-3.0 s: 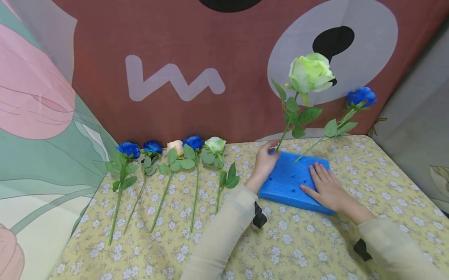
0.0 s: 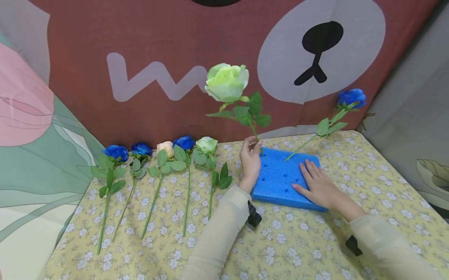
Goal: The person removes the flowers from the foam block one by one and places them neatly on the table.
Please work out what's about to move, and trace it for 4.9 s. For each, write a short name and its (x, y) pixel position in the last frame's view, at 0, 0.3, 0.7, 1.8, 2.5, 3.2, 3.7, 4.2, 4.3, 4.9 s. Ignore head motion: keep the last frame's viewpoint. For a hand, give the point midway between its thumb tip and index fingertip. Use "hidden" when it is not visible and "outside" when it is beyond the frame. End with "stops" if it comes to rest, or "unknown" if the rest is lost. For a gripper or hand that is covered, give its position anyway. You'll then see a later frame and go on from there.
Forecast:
pale green rose: (242, 114) (242, 113) (235, 113) (231, 113) (207, 93) (205, 121) (218, 133) (227, 146) (228, 148) (231, 157)
left hand: (262, 140) (262, 140) (260, 139) (259, 139) (245, 118) (234, 144) (236, 166) (238, 182) (238, 184) (238, 191)

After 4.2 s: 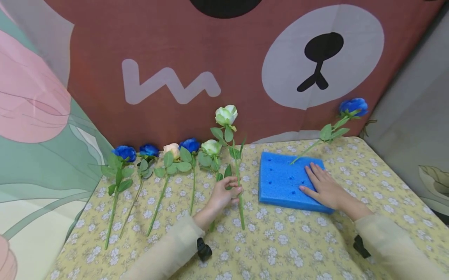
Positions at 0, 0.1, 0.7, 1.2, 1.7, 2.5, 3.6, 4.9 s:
pale green rose: (232, 148) (232, 150) (235, 159) (235, 165) stops
left hand: (242, 183) (242, 185) (242, 192) (241, 195) (241, 195) (240, 193) (280, 152) (299, 155)

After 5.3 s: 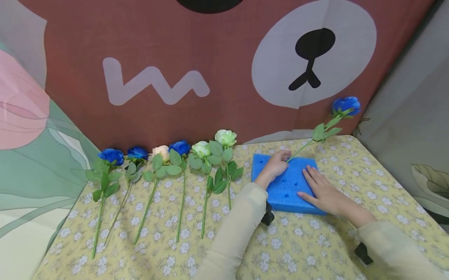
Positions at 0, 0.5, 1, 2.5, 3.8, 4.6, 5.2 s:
blue rose: (323, 133) (340, 137) (308, 116) (271, 116) (244, 163) (246, 175) (246, 176)
blue foam block: (286, 183) (286, 183) (286, 183) (289, 186) (303, 182) stops
left hand: (293, 158) (299, 159) (292, 155) (283, 150) (252, 192) (253, 207) (253, 207)
right hand: (303, 181) (303, 182) (303, 181) (304, 182) (322, 180) stops

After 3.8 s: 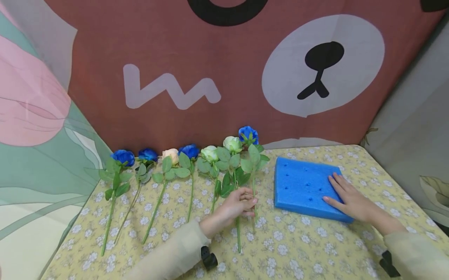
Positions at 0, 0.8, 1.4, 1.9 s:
blue rose: (252, 167) (253, 180) stops
left hand: (259, 197) (259, 211) (260, 212) (256, 208)

